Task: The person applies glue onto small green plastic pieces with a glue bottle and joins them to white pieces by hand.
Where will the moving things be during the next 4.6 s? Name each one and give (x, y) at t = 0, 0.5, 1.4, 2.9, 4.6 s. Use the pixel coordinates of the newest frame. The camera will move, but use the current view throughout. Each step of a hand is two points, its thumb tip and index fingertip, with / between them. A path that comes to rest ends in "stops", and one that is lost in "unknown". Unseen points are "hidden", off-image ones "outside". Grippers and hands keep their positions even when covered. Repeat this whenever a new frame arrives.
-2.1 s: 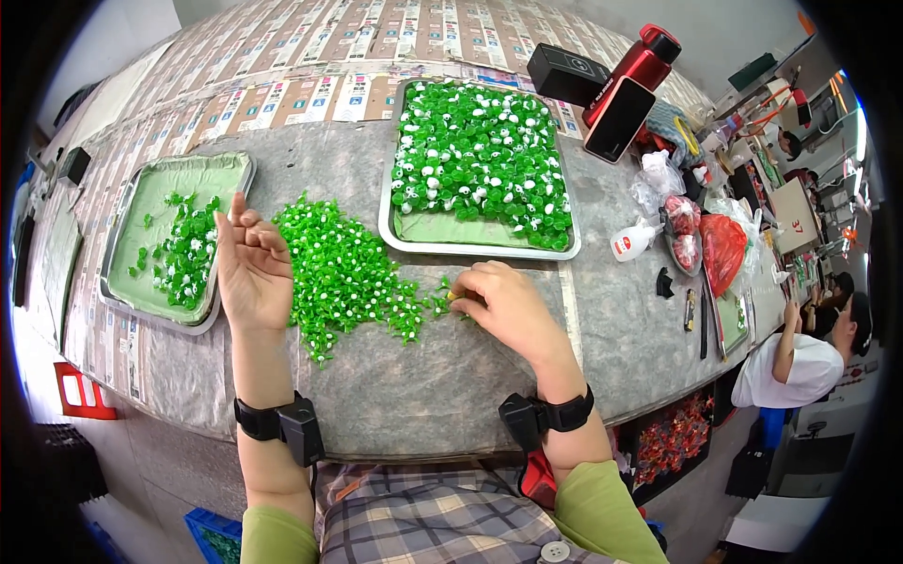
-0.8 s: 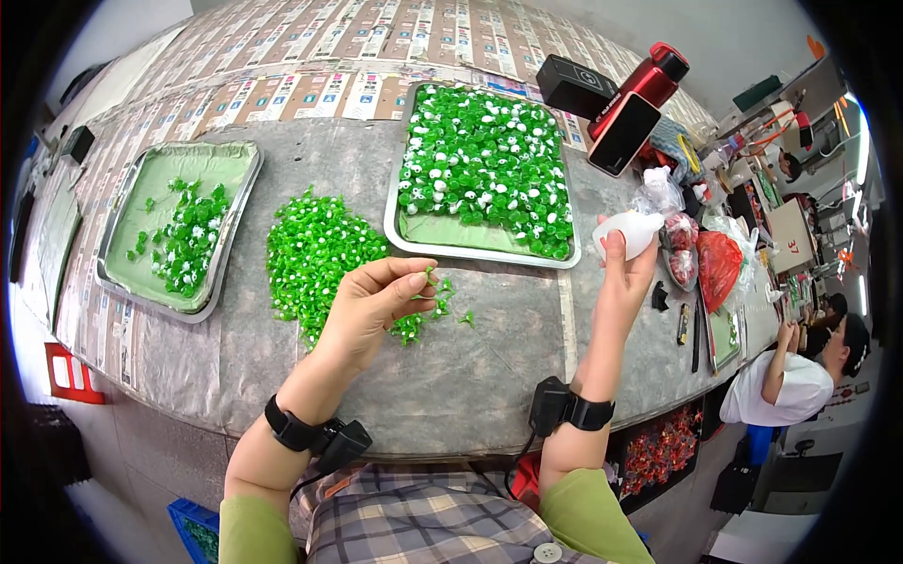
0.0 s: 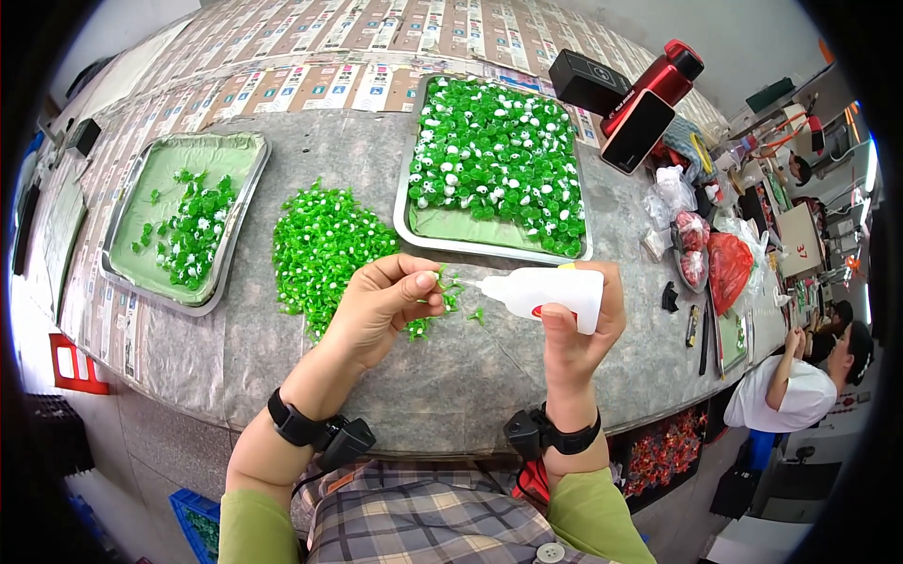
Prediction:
white glue bottle: (547, 296) (545, 296) (558, 295) (646, 256) (646, 256)
small green plastic piece: (440, 276) (442, 276) (436, 272) (431, 265) (420, 254)
round white and green piece: hidden hidden hidden (548, 235) (449, 364)
left hand: (427, 273)/(433, 272) (427, 273)/(433, 272) (425, 274)/(426, 263) (421, 264)/(423, 257) (411, 256)/(418, 249)
right hand: (534, 312)/(566, 277) (529, 310)/(563, 276) (561, 309)/(576, 280) (551, 240)/(556, 228) (474, 283)/(475, 272)

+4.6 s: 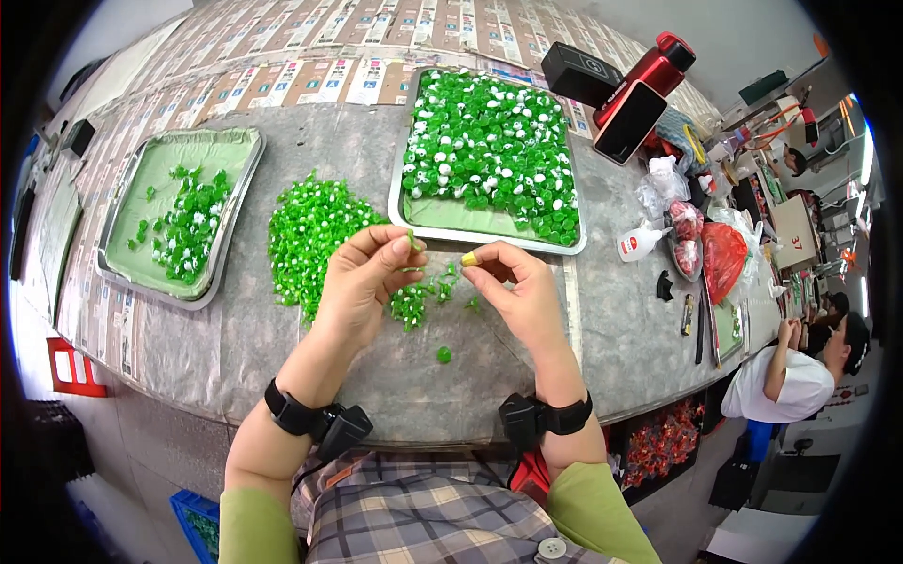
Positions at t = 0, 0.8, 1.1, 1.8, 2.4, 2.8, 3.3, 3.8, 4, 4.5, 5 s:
small green plastic piece: (413, 244) (443, 272) (450, 277) (452, 276) (452, 277) (452, 277) (449, 288) (447, 287) (447, 284) hidden hidden
round white and green piece: (444, 354) (462, 289) (465, 298) (462, 290) (465, 281) (463, 282) (460, 287) (457, 286) (457, 282) hidden hidden
small green plastic piece: (474, 303) (474, 303) (474, 303) (474, 303) (474, 303) hidden hidden hidden hidden (471, 300) (455, 290)
left hand: (404, 247)/(411, 239) (425, 267)/(431, 262) (435, 280)/(444, 274) (438, 283)/(439, 275) (441, 286)/(442, 275) (441, 287)/(442, 276) (443, 295)/(442, 287) (441, 295)/(438, 286) (440, 291)/(437, 284) (220, 196)/(237, 184) (448, 283)/(464, 280)
right hand: (467, 272)/(468, 262) (460, 307)/(471, 281) (455, 315)/(471, 293) (472, 294)/(464, 284) (472, 292)/(473, 272) (471, 293)/(472, 273) (467, 294)/(456, 273) (463, 288)/(453, 273) (465, 282)/(454, 270) (470, 310)/(479, 295) (460, 297)/(465, 286)

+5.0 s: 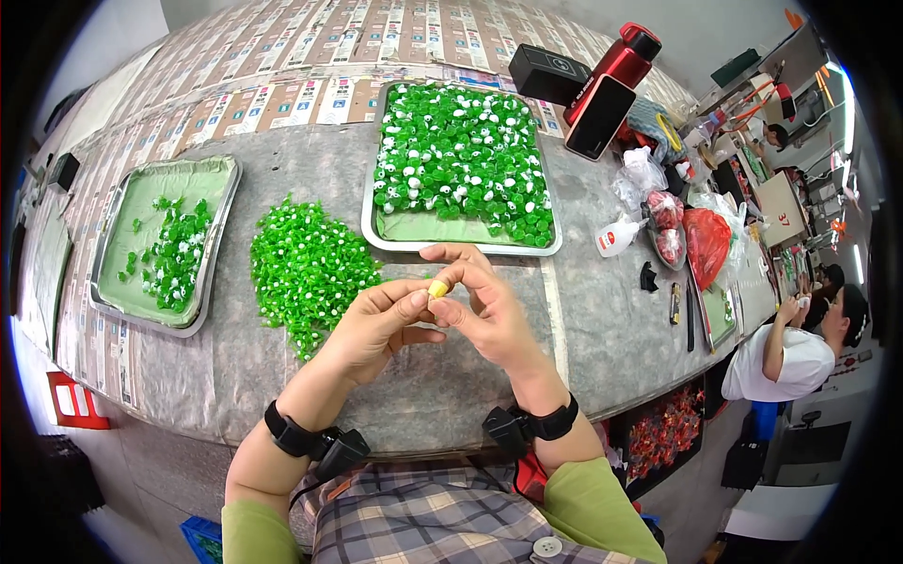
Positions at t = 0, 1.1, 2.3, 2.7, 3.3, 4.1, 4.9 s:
white glue bottle: (617, 237) (595, 222) (507, 284) (515, 279) (520, 284) (585, 224) (606, 234)
small green plastic piece: (429, 299) (397, 276) hidden (405, 282) (410, 281) (405, 277) (401, 272)
left hand: (422, 292)/(439, 288) (386, 267)/(405, 267) unknown
right hand: (434, 305)/(439, 294) (588, 226)/(597, 212) (483, 303)/(518, 264) (495, 296)/(527, 261) (508, 298)/(535, 266) (580, 233)/(596, 222) (510, 228)/(515, 221)

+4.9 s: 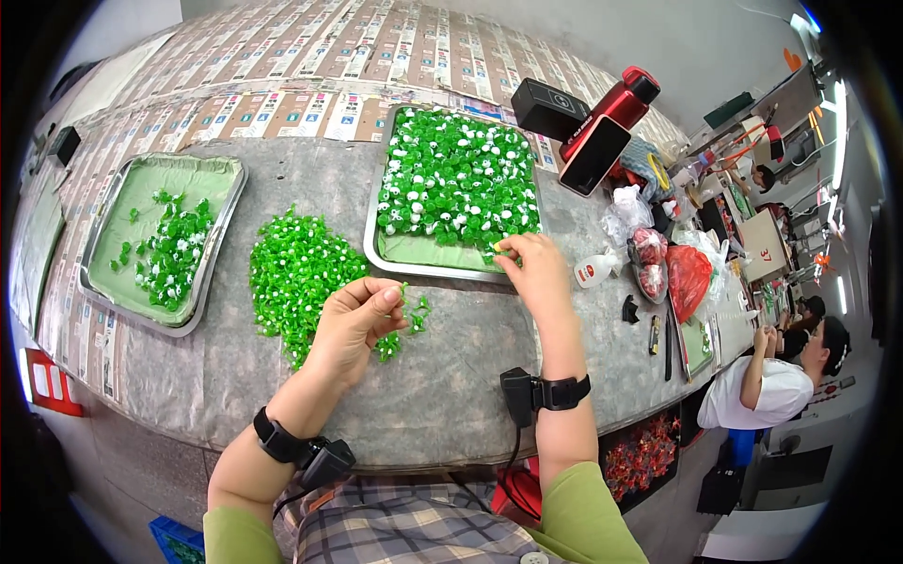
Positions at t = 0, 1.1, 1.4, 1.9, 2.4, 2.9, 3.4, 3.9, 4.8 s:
small green plastic piece: (402, 292) (411, 305) (409, 300) (411, 303) (419, 313) (417, 313) (421, 313) hidden hidden
round white and green piece: (497, 250) (424, 307) (427, 298) (421, 303) (427, 312) (426, 312) (430, 310) hidden hidden
small green plastic piece: hidden hidden hidden hidden hidden hidden hidden (423, 303) (396, 303)
left hand: (392, 290)/(397, 292) (399, 301)/(405, 300) (398, 296)/(400, 296) (401, 302)/(401, 299) (414, 321)/(410, 311) (413, 321)/(409, 312) (416, 323)/(412, 313) (191, 231)/(217, 214) (392, 296)/(404, 293)
right hand: (504, 257)/(509, 251) (439, 309)/(430, 291) (435, 306)/(429, 294) (429, 311)/(427, 292) (436, 313)/(423, 292) (433, 313)/(422, 300) (439, 311)/(424, 298) (437, 300)/(440, 293) (468, 289)/(470, 279)

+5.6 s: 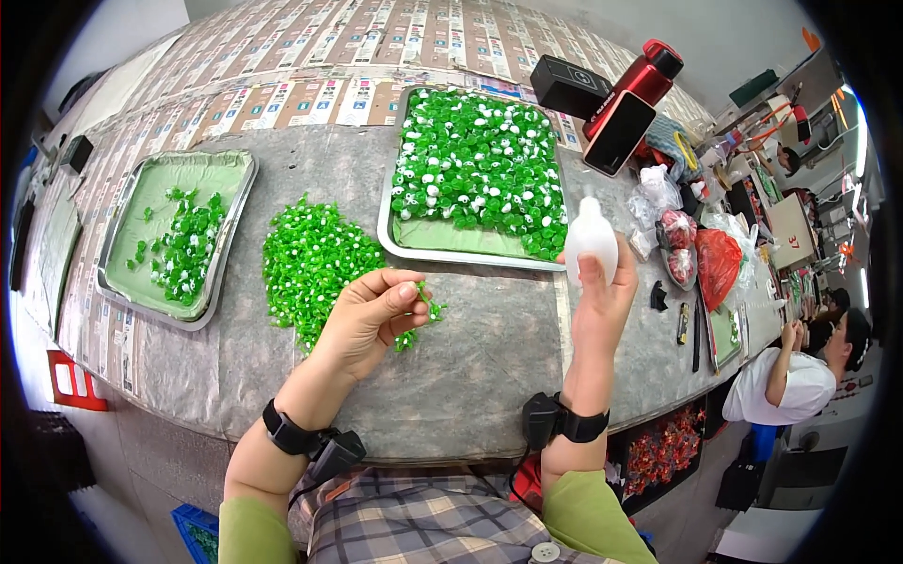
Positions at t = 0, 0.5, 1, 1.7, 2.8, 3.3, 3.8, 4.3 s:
white glue bottle: (590, 245) (525, 298) (516, 298) (528, 296) (634, 236) (628, 251) stops
round white and green piece: hidden hidden hidden hidden hidden hidden (510, 240) (456, 291)
right hand: (587, 253)/(595, 234) (512, 312)/(543, 283) (506, 310)/(535, 284) (521, 304)/(549, 279) (622, 234)/(634, 228) (566, 232)/(581, 228) (502, 250)/(514, 234) (464, 294)/(456, 279)

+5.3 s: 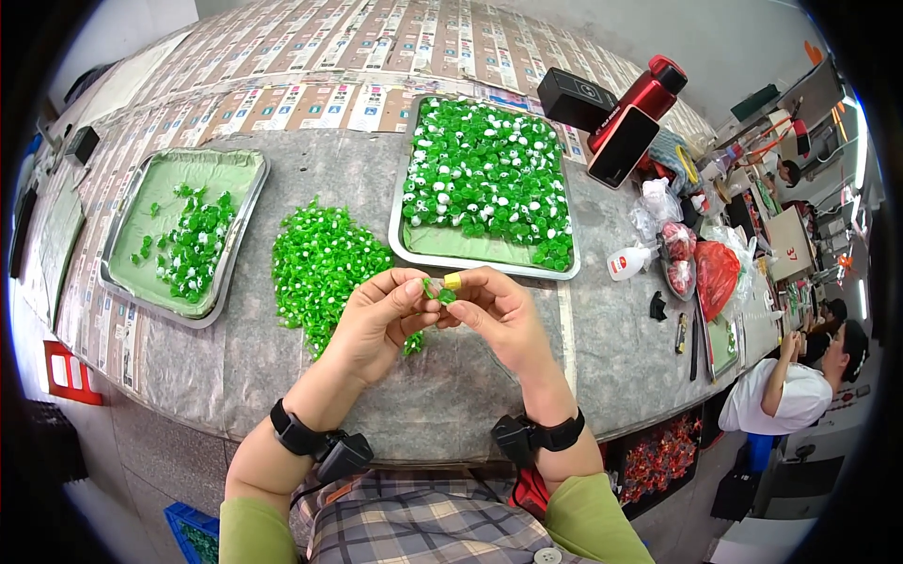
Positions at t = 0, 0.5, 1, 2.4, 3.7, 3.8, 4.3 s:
small green plastic piece: hidden hidden hidden hidden (439, 300) (425, 284) (419, 281)
left hand: (411, 282)/(422, 281) (413, 284)/(421, 283) (421, 292)/(425, 287) (433, 306)/(428, 296) (429, 307)/(433, 294) (415, 286)/(419, 277) (407, 282)/(413, 273)
right hand: (456, 307)/(447, 283) (455, 307)/(456, 282) (452, 306)/(456, 284) (457, 298)/(445, 285) (532, 260)/(532, 262) (625, 247)/(630, 247) (624, 244)/(630, 238)

